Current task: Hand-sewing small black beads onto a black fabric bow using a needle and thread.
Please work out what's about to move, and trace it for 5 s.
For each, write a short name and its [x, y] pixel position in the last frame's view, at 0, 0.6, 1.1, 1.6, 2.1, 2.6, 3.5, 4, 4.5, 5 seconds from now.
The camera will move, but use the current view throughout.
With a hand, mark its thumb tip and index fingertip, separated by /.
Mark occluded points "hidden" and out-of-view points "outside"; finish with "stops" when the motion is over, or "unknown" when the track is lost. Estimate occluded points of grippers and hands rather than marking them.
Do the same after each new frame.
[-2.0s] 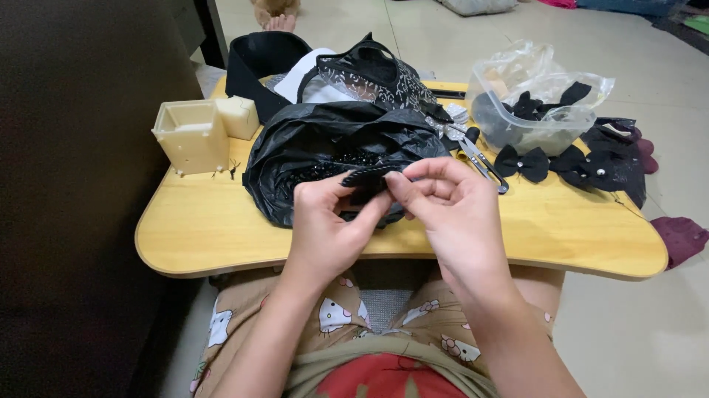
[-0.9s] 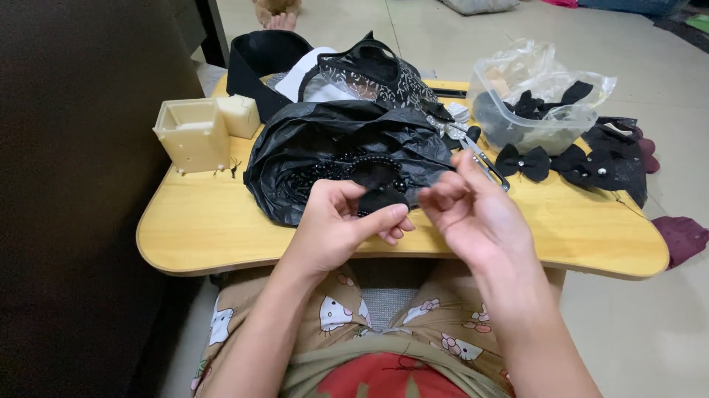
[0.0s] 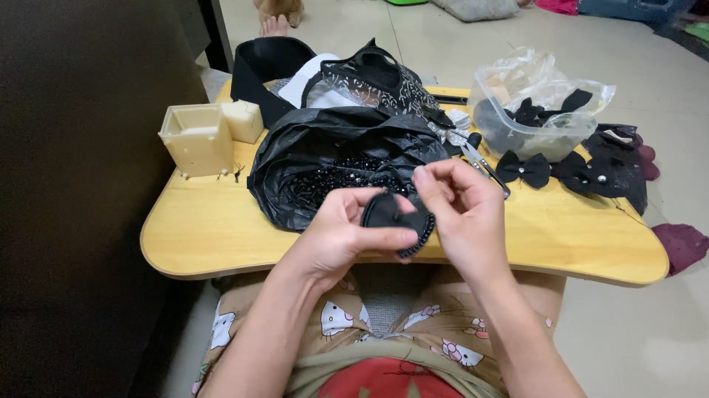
black beaded fabric bow: [397, 223] [401, 252] [404, 251] [399, 242] [385, 229] [378, 219] [382, 217] stops
sewing needle with thread: [436, 171] [426, 172] [442, 164] [451, 160] [441, 170] [407, 186] [402, 190] [402, 192] [399, 192] [395, 192]
left hand: [412, 240]/[407, 212] [415, 233]/[419, 231] [417, 235]/[416, 231] [409, 224]/[414, 222] [396, 210]/[401, 208] [388, 198]/[395, 196] [393, 200]/[399, 195] stops
right hand: [416, 174]/[412, 179] [419, 171]/[423, 180] [436, 166]/[435, 177] [443, 169]/[438, 175] [454, 165]/[440, 169] [416, 181]/[407, 183] [408, 189]/[402, 190] [406, 192]/[402, 193] [401, 192]/[400, 191] [392, 192]/[394, 185]

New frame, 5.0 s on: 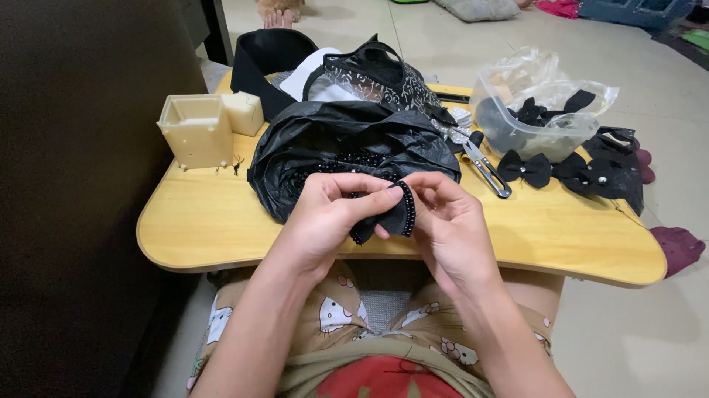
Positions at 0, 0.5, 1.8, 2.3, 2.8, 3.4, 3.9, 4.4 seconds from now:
black beaded fabric bow: [388, 216] [387, 223] [379, 208] [381, 208] [382, 212] [381, 205] [387, 217] [401, 245]
left hand: [397, 194]/[402, 190] [399, 204]/[401, 200] [374, 194]/[384, 192] [375, 196]/[386, 193] [382, 200]/[391, 195] [378, 192]/[390, 189] [382, 203]/[396, 199] [402, 250]/[417, 250]
right hand: [396, 189]/[398, 182] [395, 197]/[397, 183] [407, 206]/[400, 202] [405, 205]/[399, 200] [403, 200]/[402, 193] [400, 194]/[402, 184] [398, 193]/[404, 182] [469, 155]/[466, 158]

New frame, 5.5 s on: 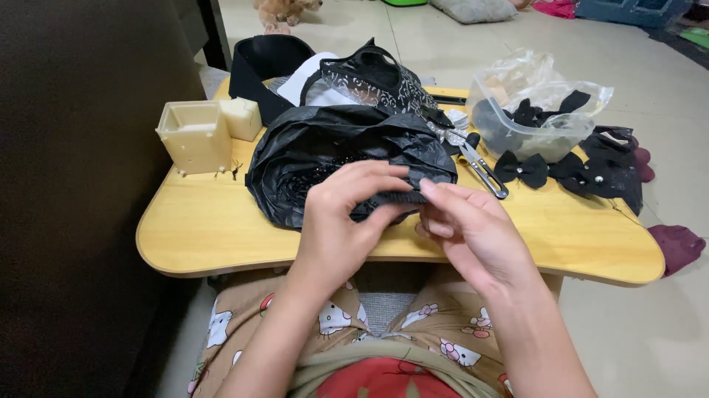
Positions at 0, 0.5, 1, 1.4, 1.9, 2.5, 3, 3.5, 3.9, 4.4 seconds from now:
black beaded fabric bow: [397, 198] [376, 202] [378, 201] [377, 201] [377, 198] [373, 198] [374, 201] [382, 201] [374, 193] [364, 189]
sewing needle with thread: hidden [430, 179] [406, 193] [397, 193] [400, 194] [396, 198] [394, 197] [395, 186] [401, 184] [408, 182]
left hand: [406, 204]/[411, 190] [390, 188]/[388, 199] [385, 187]/[387, 198] [383, 185]/[386, 200] [379, 187]/[382, 197] [376, 185]/[380, 197] [382, 189]/[385, 202] [397, 211]/[394, 217] [392, 196]/[385, 209] [369, 178]/[365, 194]
right hand: [428, 187]/[416, 195] [439, 177]/[428, 173] [416, 199]/[411, 194] [410, 207]/[404, 201] [410, 207]/[408, 198] [407, 209]/[404, 206] [399, 205]/[398, 201] [393, 191]/[398, 185] [437, 153]/[434, 159] [420, 181]/[410, 180]

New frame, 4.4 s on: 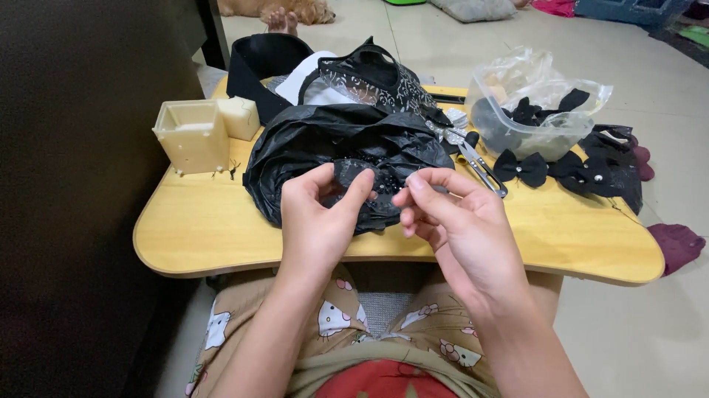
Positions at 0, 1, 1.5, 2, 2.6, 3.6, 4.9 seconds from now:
black beaded fabric bow: [361, 191] [363, 188] [364, 188] [358, 188] [353, 186] [365, 210] [359, 202]
sewing needle with thread: [405, 184] [392, 208] [399, 189] [439, 170] [458, 169] [468, 152] [442, 135]
left hand: [367, 180]/[363, 196] [374, 178]/[376, 194] [379, 180]/[374, 206] [367, 175]/[369, 190] [363, 168]/[365, 176] [383, 176]/[377, 184] [384, 183]/[374, 174]
right hand: [418, 183]/[408, 182] [396, 199]/[392, 196] [399, 192]/[396, 190] [445, 170]/[440, 167] [467, 166]/[461, 169] [481, 159]/[470, 158] [458, 137]/[445, 141]

